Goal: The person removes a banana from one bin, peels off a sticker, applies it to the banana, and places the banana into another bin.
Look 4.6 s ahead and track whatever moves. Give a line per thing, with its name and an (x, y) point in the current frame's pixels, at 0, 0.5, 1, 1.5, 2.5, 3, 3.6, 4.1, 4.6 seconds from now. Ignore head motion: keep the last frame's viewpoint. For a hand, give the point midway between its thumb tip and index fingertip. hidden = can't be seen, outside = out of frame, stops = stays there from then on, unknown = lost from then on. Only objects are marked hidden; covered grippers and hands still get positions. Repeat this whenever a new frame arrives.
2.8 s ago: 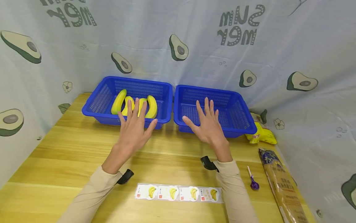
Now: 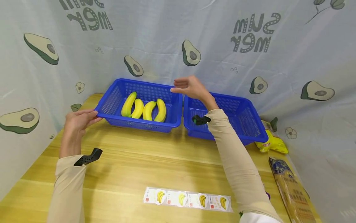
yellow banana: (162, 110) (162, 110) (162, 110) (162, 110) (161, 113) (161, 106) (172, 92) (181, 92) (186, 96)
right hand: (178, 85) (170, 90) (167, 98) (168, 103) (166, 106) (169, 97) (170, 83) (177, 87) (183, 93)

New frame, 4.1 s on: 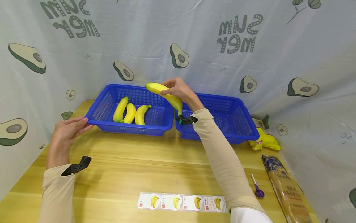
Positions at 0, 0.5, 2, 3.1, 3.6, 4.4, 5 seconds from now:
yellow banana: (169, 95) (173, 98) (178, 126) (175, 141) (175, 145) (176, 149) (178, 151)
left hand: (93, 119) (94, 119) (94, 119) (137, 136) (158, 141) (166, 150) (169, 153)
right hand: (166, 90) (172, 95) (182, 126) (180, 141) (180, 145) (183, 149) (190, 153)

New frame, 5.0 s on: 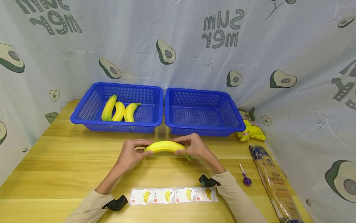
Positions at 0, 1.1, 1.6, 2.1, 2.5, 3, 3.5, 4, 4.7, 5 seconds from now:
left hand: (159, 149) (160, 154) (160, 155) (161, 151) (162, 153) (164, 152) (193, 181) (201, 198) (196, 201) (193, 201)
right hand: (180, 148) (180, 152) (180, 152) (180, 152) (182, 153) (183, 152) (197, 151) (205, 166) (205, 174) (202, 174)

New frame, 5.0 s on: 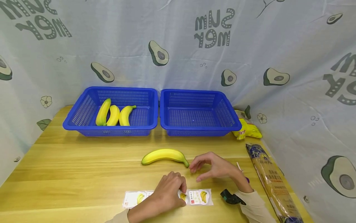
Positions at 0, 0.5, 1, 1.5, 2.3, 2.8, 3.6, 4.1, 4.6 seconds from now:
white banana-print sticker: (199, 197) (197, 195) (192, 187) (187, 179) (186, 177) (185, 177) (187, 174) (184, 171) (181, 167)
sticker backing strip with labels: (168, 199) (166, 199) (163, 194) (160, 188) stops
left hand: (191, 203) (192, 197) (186, 187) (183, 179) (182, 176) (180, 175) (181, 179) (181, 181) (181, 177)
right hand: (199, 175) (197, 177) (190, 180) (188, 178) (187, 176) (191, 175) (194, 172) (191, 168) (187, 165)

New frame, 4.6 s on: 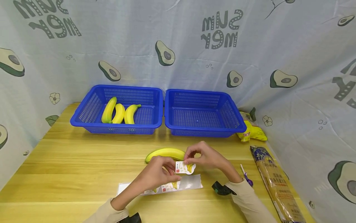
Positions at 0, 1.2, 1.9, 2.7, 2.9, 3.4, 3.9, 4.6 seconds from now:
white banana-print sticker: (185, 167) (174, 152) (170, 151) stops
left hand: (185, 177) (172, 152) (168, 151) (167, 151) (167, 152) (167, 152) (170, 152) (168, 155)
right hand: (191, 165) (184, 149) (181, 147) (180, 148) (180, 148) (179, 148) (177, 152) (177, 153)

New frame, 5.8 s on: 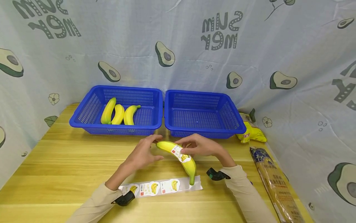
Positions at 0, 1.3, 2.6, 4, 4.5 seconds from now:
yellow banana: (181, 155) (186, 114) (184, 107) (180, 118) (180, 118)
white banana-print sticker: (181, 154) (187, 112) (184, 105) (180, 117) (180, 117)
left hand: (169, 147) (176, 129) stops
right hand: (184, 150) (191, 109) (191, 103) (187, 116) (188, 115)

